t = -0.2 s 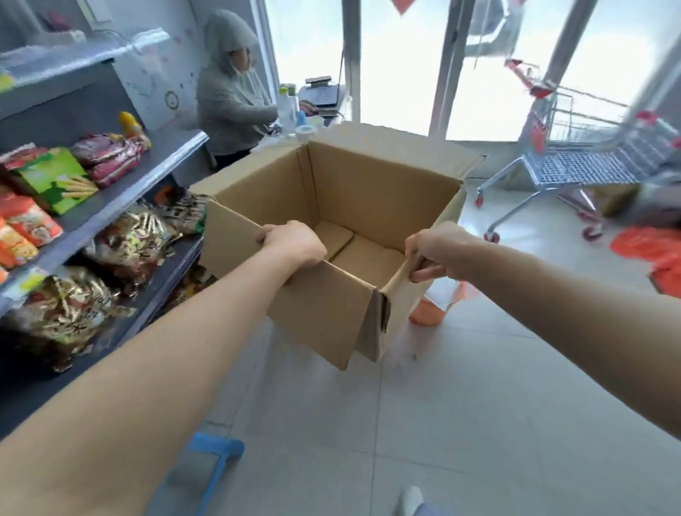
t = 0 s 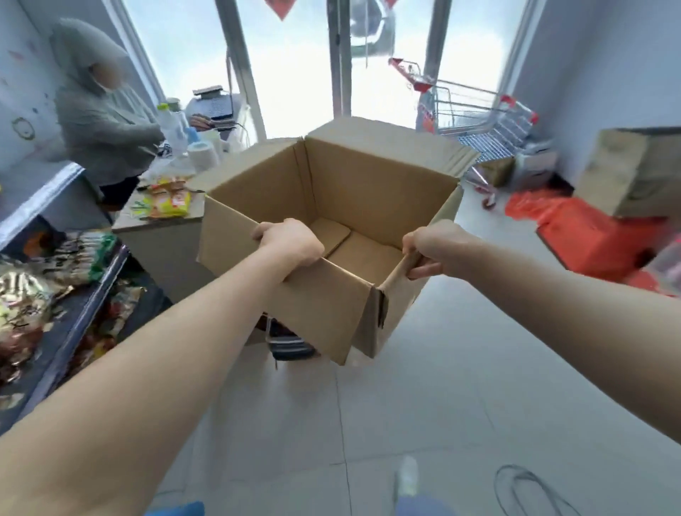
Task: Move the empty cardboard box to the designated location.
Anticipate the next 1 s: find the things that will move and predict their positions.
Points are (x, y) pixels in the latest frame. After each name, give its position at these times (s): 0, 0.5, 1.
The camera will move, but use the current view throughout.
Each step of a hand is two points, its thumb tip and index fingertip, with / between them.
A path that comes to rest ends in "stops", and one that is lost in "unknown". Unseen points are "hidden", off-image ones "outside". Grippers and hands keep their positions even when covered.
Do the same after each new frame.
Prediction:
open brown cardboard box: (338, 234) (504, 191) (550, 156)
left hand: (304, 246)/(284, 239) (473, 198)/(457, 203) (524, 165)/(510, 167)
right hand: (405, 255)/(406, 255) (568, 217)/(570, 212) (599, 176)/(600, 171)

